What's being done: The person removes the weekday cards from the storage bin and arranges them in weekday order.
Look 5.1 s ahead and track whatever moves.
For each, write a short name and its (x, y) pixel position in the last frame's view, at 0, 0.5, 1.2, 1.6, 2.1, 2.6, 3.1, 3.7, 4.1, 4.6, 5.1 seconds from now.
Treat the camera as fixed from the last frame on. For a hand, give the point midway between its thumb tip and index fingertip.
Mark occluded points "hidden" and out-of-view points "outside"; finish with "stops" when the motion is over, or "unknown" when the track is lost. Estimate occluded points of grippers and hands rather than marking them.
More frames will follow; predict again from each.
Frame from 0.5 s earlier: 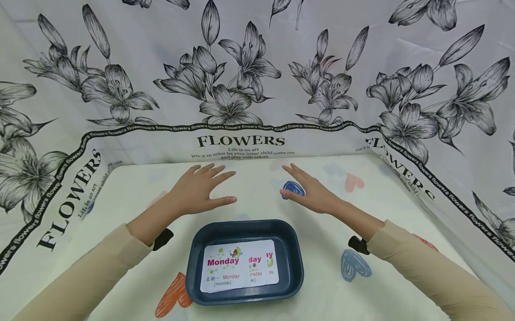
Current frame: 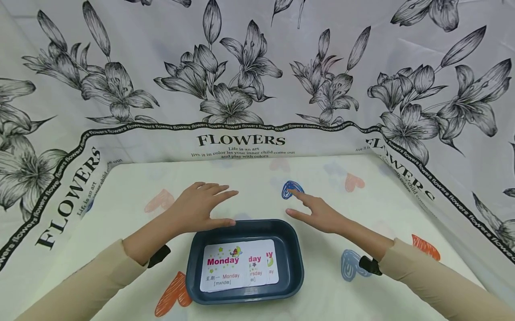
Monday flashcard: (224, 267) (224, 267) (224, 267) (224, 267) (224, 267) (224, 267) (224, 265) (224, 254) (218, 231) (227, 193) (252, 175)
left hand: (230, 209) (227, 225) (229, 244) (229, 253) (230, 265) (228, 269) (229, 269) (228, 258) (222, 234) (231, 196) (255, 178)
right hand: (283, 202) (287, 222) (285, 236) (286, 240) stops

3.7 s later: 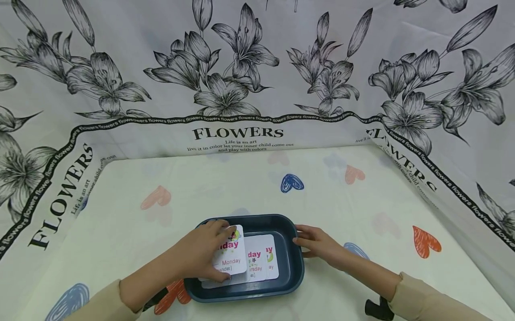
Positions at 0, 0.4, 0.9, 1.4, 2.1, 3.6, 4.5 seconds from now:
Monday flashcard: (222, 251) (215, 228) (225, 188) (250, 169) (263, 163) stops
left hand: (227, 254) (219, 231) (228, 191) (253, 172) (263, 163) (258, 166) (231, 203)

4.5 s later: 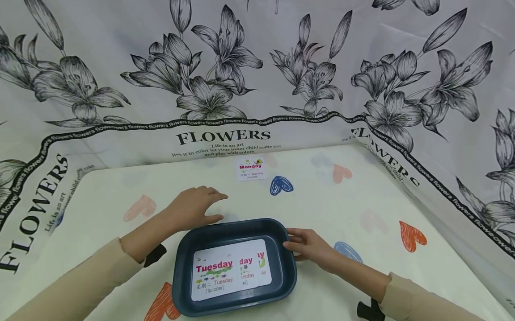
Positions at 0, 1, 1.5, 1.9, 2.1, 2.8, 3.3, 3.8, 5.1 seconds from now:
Tuesday flashcard: (216, 272) (216, 272) (216, 272) (216, 272) (216, 272) (214, 272) (213, 271) (205, 257) (216, 191)
left hand: (219, 209) (226, 252) (229, 260) (233, 265) (233, 268) (229, 271) (229, 269) (222, 256) (229, 192)

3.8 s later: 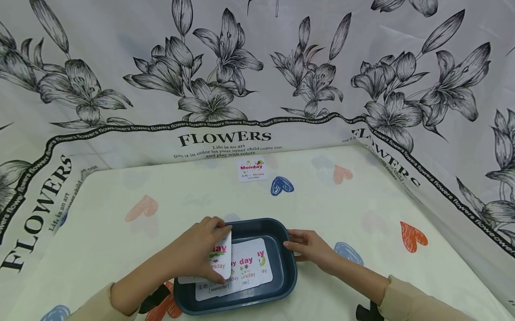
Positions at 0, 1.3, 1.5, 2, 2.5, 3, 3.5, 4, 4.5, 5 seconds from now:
Tuesday flashcard: (206, 256) (217, 192) (220, 188) (216, 181) (217, 172) stops
left hand: (223, 256) (230, 193) (232, 188) (226, 181) (225, 171) (225, 171) (225, 173) (227, 176) (222, 187) (218, 196)

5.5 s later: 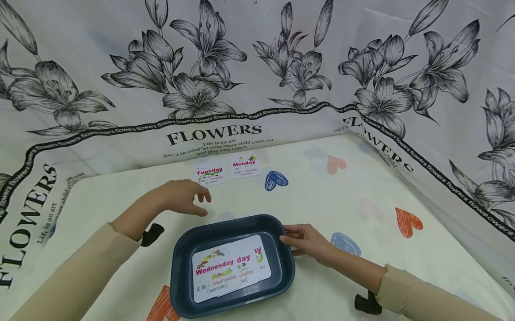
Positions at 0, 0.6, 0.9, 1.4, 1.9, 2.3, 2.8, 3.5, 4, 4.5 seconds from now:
Wednesday flashcard: (216, 273) (216, 273) (216, 273) (216, 273) (213, 271) (209, 272) (204, 264) (192, 236) (182, 208) (174, 197)
left hand: (201, 211) (205, 243) (210, 266) (216, 275) (214, 276) (212, 275) (207, 265) (192, 238) (181, 209) (171, 198)

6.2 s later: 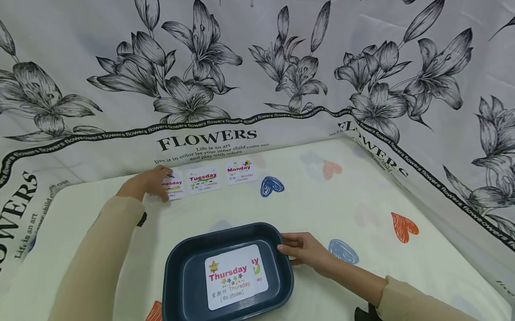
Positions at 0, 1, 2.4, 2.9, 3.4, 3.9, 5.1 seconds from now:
left hand: (163, 186) (171, 189) (188, 218) (196, 220) (212, 251) (217, 269) (227, 284)

